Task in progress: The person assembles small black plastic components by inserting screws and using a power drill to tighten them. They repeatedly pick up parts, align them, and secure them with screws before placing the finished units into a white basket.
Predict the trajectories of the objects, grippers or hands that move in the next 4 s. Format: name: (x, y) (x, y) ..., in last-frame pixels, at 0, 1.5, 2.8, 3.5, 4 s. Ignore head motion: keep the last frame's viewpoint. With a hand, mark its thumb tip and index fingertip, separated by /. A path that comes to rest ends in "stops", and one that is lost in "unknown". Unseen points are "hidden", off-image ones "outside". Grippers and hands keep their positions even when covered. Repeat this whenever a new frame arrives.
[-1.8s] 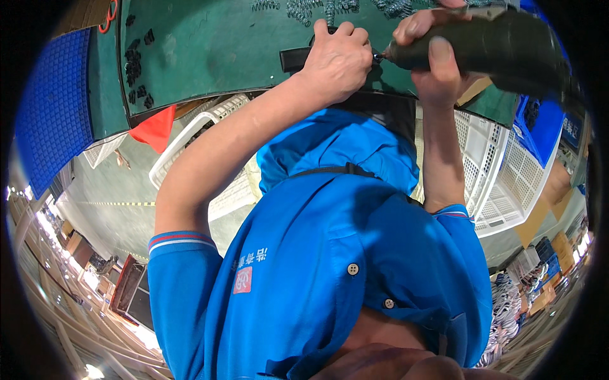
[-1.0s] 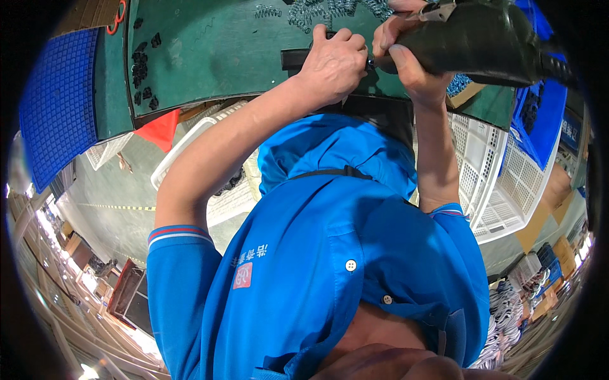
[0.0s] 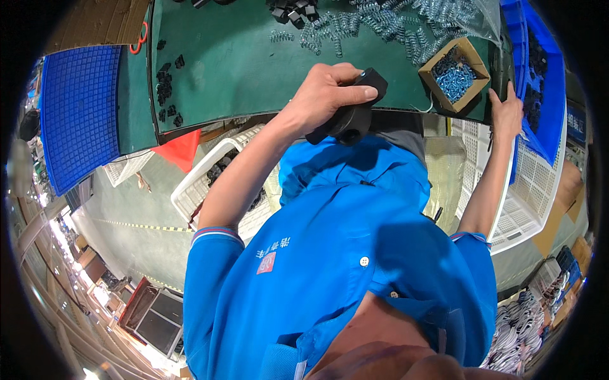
black plastic hinge component: (350, 114) (323, 165) (259, 198) (278, 161) hidden
left hand: (373, 95)/(368, 93) (331, 139)/(330, 146) (247, 196)/(246, 197) (281, 159)/(274, 161) (278, 151)/(273, 155)
right hand: (491, 89)/(511, 83) (313, 122)/(342, 135) (202, 97)/(180, 92) (207, 88)/(180, 75) (208, 90)/(179, 74)

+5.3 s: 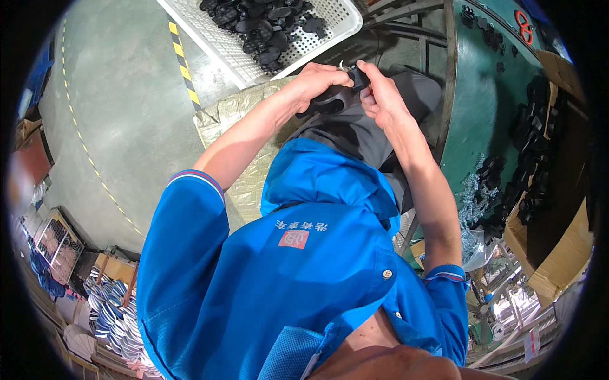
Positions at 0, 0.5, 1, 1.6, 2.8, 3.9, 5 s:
black plastic hinge component: (335, 95) (316, 61) (290, 44) (296, 40) stops
black plastic hinge component: hidden hidden hidden hidden (281, 30) (369, 110) (368, 113)
left hand: (349, 83)/(348, 86) (327, 51)/(325, 50) (292, 41)/(286, 44) (281, 38)/(277, 41) (285, 36)/(280, 41) (372, 74)/(385, 66) (380, 83)/(379, 83)
right hand: (359, 62)/(370, 90) (379, 40)/(382, 56) (457, 64)/(474, 40) (463, 78)/(482, 57) (461, 79)/(480, 59) (387, 86)/(373, 82) (392, 95)/(373, 91)

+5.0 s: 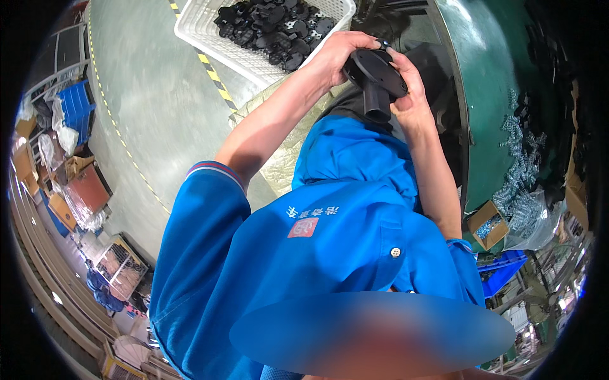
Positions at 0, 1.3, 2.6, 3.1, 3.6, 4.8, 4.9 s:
dark green power screwdriver: hidden (464, 256) (464, 256) (464, 256) (470, 255) (505, 285) (506, 284)
black plastic hinge component: (376, 76) (452, 143) (469, 168) (474, 163) (462, 157) (458, 160) (463, 161)
left hand: (375, 43)/(377, 45) (457, 119)/(473, 101) (477, 159)/(491, 140) (474, 170)/(488, 157) (462, 168)/(474, 155) (460, 162)/(472, 159) (467, 155)/(488, 157)
right hand: (391, 51)/(372, 53) (460, 128)/(463, 118) (481, 163)/(478, 156) (481, 201)/(485, 199) (464, 248)/(460, 262) (497, 277)/(515, 268) (496, 275)/(513, 265)

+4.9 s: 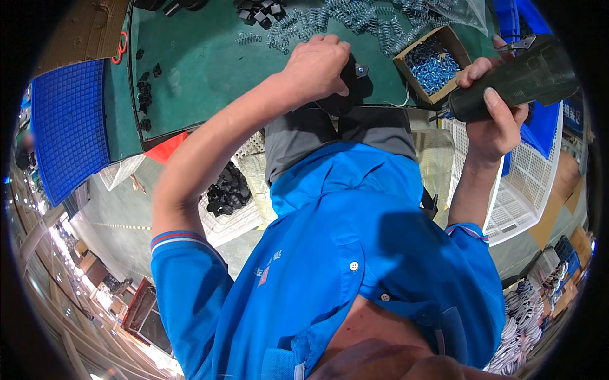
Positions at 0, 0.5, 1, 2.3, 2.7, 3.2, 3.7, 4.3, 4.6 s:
dark green power screwdriver: (516, 81) (508, 70) (442, 21) (535, 48) (487, 61) (458, 100) hidden hidden hidden
black plastic hinge component: (343, 89) (333, 89) (335, 88) (336, 85) (325, 120) (313, 135) (275, 152) (244, 165) (234, 162)
left hand: (334, 85)/(343, 48) (360, 80)/(353, 63) (367, 77)/(359, 63) (365, 77)/(359, 58) (343, 109)/(335, 79) (318, 121)/(308, 101) (262, 131)/(269, 131) (233, 154)/(238, 151) (223, 163)/(225, 166)
right hand: (492, 96)/(495, 41) (496, 80)/(495, 14) (407, 33)/outside (510, 28)/(513, 19) (481, 72)/(499, 65) (300, 97)/(312, 119) (244, 125)/(273, 129) (220, 156)/(241, 150) (183, 109)/(167, 116)

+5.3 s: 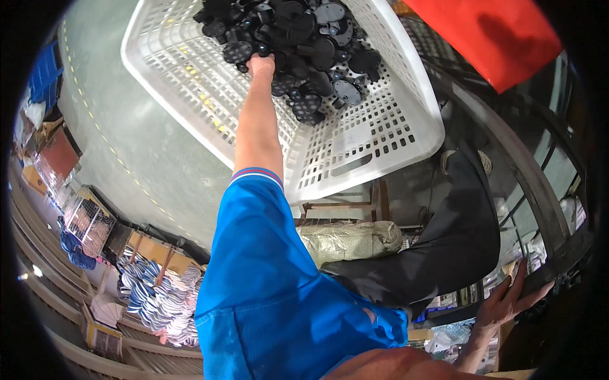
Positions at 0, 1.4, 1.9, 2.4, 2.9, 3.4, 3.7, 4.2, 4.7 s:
black plastic hinge component: hidden (375, 299) (375, 258) (367, 255) (359, 222) (308, 79) (324, 58) (324, 58) hidden
left hand: (273, 56)/(258, 55) (387, 301)/(409, 249) (397, 256)/(392, 244) (390, 250)/(381, 254) (366, 208)/(369, 212) (310, 77)/(300, 63) (321, 30)/(329, 16) (333, 25)/(340, 18) (402, 197)/(415, 156)
right hand: (516, 280)/(527, 261) (415, 273)/(402, 272) (406, 217)/(386, 219) (392, 208)/(378, 213) (380, 178)/(373, 204) (501, 270)/(507, 258) (490, 284)/(506, 262) (489, 293)/(500, 271) (454, 292)/(493, 271)

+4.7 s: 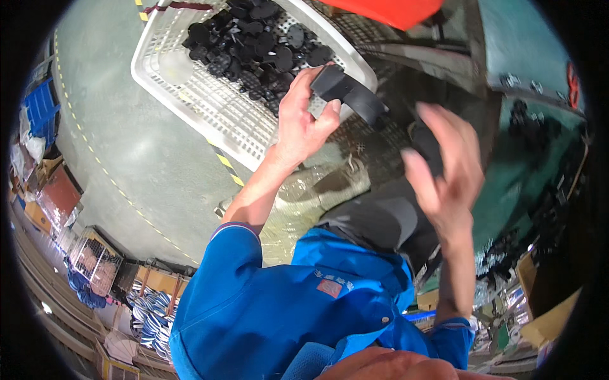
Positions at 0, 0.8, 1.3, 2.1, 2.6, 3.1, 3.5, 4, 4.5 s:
dark green power screwdriver: hidden hidden hidden hidden (431, 334) (423, 303) (423, 316) (426, 325) (453, 335)
black plastic hinge component: (350, 95) (369, 220) (357, 198) (361, 214) (441, 271) (442, 254) (441, 248) (438, 247) (447, 299)
left hand: (336, 106)/(331, 73) (384, 196)/(360, 182) (374, 183)/(347, 184) (374, 193)/(354, 192) (440, 277)/(455, 274) (437, 260)/(449, 256) (435, 256)/(446, 253) (436, 258)/(446, 254) (456, 312)/(460, 304)
right hand: (405, 153)/(424, 116) (395, 173)/(375, 186) (379, 159)/(360, 173) (387, 183)/(361, 194) (448, 278)/(437, 269) (419, 289)/(415, 295) (420, 313)/(428, 298) (429, 312)/(428, 317) (457, 331)/(469, 328)

